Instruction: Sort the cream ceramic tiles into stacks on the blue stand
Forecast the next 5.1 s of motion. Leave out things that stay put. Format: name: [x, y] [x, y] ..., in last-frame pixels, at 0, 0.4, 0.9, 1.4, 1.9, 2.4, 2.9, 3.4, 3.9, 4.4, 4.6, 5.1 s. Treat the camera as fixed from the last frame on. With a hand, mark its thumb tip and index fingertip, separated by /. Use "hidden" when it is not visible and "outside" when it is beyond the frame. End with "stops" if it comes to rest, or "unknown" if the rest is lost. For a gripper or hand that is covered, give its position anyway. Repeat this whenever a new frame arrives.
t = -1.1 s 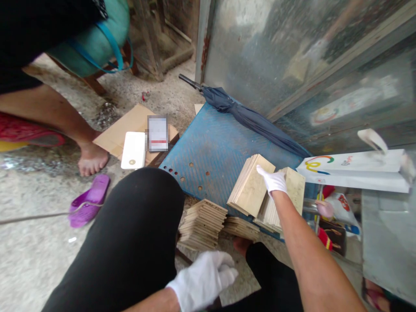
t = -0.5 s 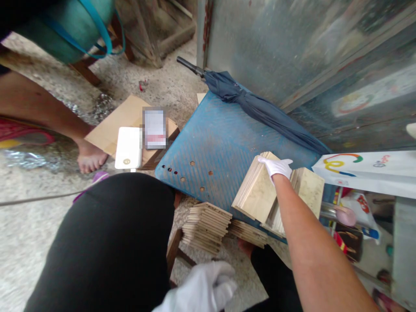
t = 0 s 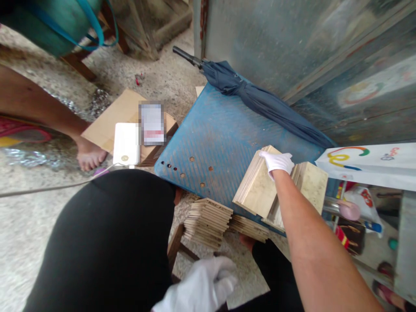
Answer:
cream ceramic tile: hidden hidden hidden hidden hidden [241, 231] [239, 235] [231, 245] [246, 264] [248, 295] [244, 261] [238, 253]
left hand: [232, 280]/[233, 274] [240, 286]/[240, 279] [232, 311]/[223, 296] [227, 299]/[219, 283] [227, 300]/[218, 282] [224, 293]/[216, 276] [224, 292]/[216, 275] [222, 299]/[215, 275] [231, 274]/[230, 250] unknown
right hand: [258, 154]/[288, 155] [271, 154]/[290, 156] [266, 239]/[264, 231] [251, 244]/[250, 230] [247, 242]/[249, 228] [247, 242]/[249, 228] [247, 245]/[249, 231] [241, 247]/[239, 242] [262, 268]/[258, 262] [270, 305]/[267, 284] [273, 292]/[302, 254] [218, 267]/[263, 240]

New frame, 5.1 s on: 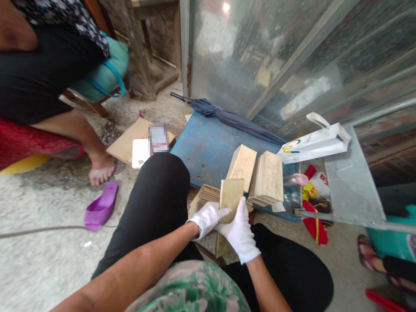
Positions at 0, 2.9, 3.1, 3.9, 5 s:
cream ceramic tile: [229, 212] [244, 168] stops
left hand: [233, 210]/[231, 212] [223, 230]/[218, 231] [224, 233]/[217, 233] [221, 231]/[215, 231] [222, 235]/[216, 235]

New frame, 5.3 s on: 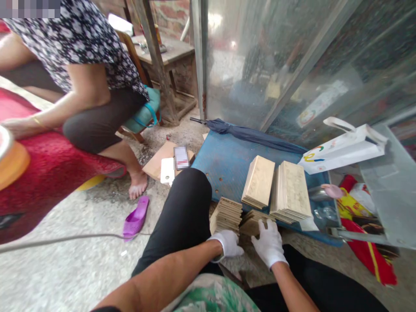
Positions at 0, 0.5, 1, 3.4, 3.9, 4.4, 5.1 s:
cream ceramic tile: [252, 226] [252, 226] [252, 226] [260, 221] [257, 211] [258, 199] [265, 179]
left hand: [242, 253]/[236, 251] [244, 257]/[235, 252] [173, 139]/[198, 137] [269, 216]/[258, 222] [259, 200]/[255, 209] [253, 190]/[253, 198] [251, 229]/[241, 226]
right hand: [256, 237]/[260, 221] [256, 236]/[260, 220] [256, 240]/[260, 220] [279, 193]/[288, 181] [242, 218]/[269, 200] unknown

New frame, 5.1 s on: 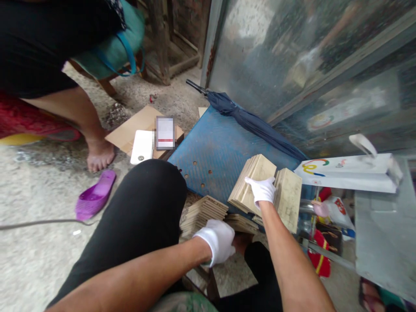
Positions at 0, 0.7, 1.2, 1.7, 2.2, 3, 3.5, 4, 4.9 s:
cream ceramic tile: hidden hidden [239, 227] [239, 227] [239, 227] [237, 242] [246, 250] [246, 236] [261, 187]
left hand: [236, 250]/[225, 240] [238, 256]/[228, 243] [232, 269]/[224, 256] [229, 263]/[223, 252] [225, 269]/[219, 256] [229, 252]/[223, 240] [257, 254]/[243, 251] [255, 221]/[246, 228] [247, 249]/[239, 243]
right hand: [246, 178]/[272, 179] [254, 178]/[266, 178] [251, 237]/[250, 231] [245, 239]/[248, 224] [243, 242]/[248, 226] [246, 246]/[243, 240] [271, 240]/[278, 222] [228, 238]/[264, 227] [249, 180]/[271, 181]

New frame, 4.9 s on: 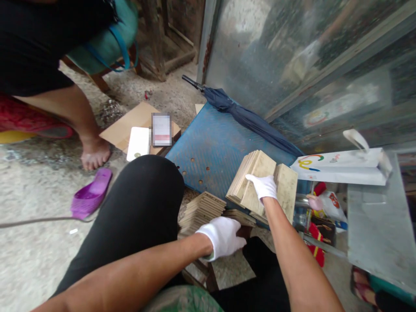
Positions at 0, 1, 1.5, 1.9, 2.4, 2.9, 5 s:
cream ceramic tile: hidden hidden [237, 219] [237, 219] [237, 219] [232, 230] [261, 184]
left hand: [244, 242]/[236, 237] [240, 254]/[232, 242] [232, 260]/[224, 247] [231, 258]/[222, 245] [227, 258]/[220, 247] [225, 259]/[217, 248] unknown
right hand: [246, 176]/[267, 177] [266, 185]/[267, 186] [244, 230]/[244, 219] [242, 229]/[244, 218] [241, 231]/[244, 219] [236, 238]/[237, 235] [248, 180]/[269, 179]

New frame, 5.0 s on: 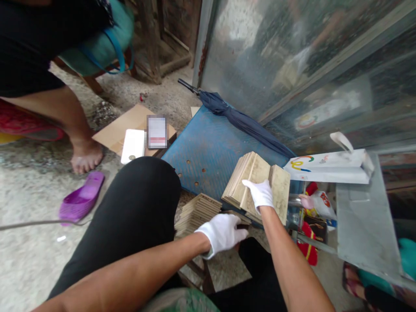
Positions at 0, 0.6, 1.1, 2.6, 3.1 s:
cream ceramic tile: [255, 185] [250, 181] [251, 182] [251, 178] [251, 178]
right hand: [243, 181]/[264, 180] [239, 175]/[260, 179] [256, 177]/[259, 181] [237, 232]/[241, 218] [234, 232]/[241, 216]

